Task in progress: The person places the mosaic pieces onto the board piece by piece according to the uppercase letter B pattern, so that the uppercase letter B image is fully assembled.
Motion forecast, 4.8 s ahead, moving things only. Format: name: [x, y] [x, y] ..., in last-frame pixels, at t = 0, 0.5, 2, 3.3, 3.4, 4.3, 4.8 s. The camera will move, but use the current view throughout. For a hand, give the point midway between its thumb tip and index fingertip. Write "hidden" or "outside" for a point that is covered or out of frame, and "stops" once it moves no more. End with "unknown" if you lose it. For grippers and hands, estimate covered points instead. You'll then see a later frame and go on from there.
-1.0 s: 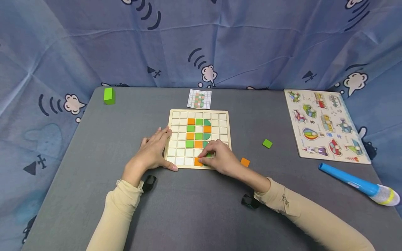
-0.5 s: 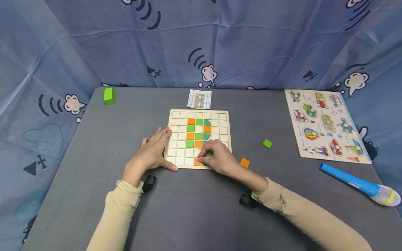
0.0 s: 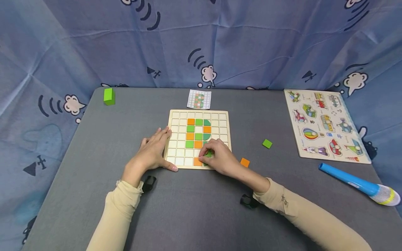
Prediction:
green square tile: [267, 144] [267, 144] [277, 152] [205, 159] [203, 160] [188, 162] [188, 161]
right hand: [206, 159] [230, 159] [279, 151] [213, 158] [210, 159] [196, 160] [200, 161]

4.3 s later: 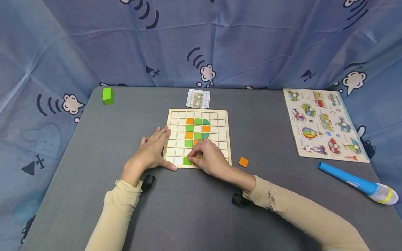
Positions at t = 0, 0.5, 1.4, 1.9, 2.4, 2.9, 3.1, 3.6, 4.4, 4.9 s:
orange square tile: [244, 162] [244, 162] [244, 162] [244, 162] [244, 162] [244, 162] [244, 162] [243, 162] [225, 148] [199, 150]
right hand: [195, 159] [199, 160] [199, 163] [196, 163] [198, 161] [219, 157] [230, 156] [247, 160] [230, 148] [207, 150]

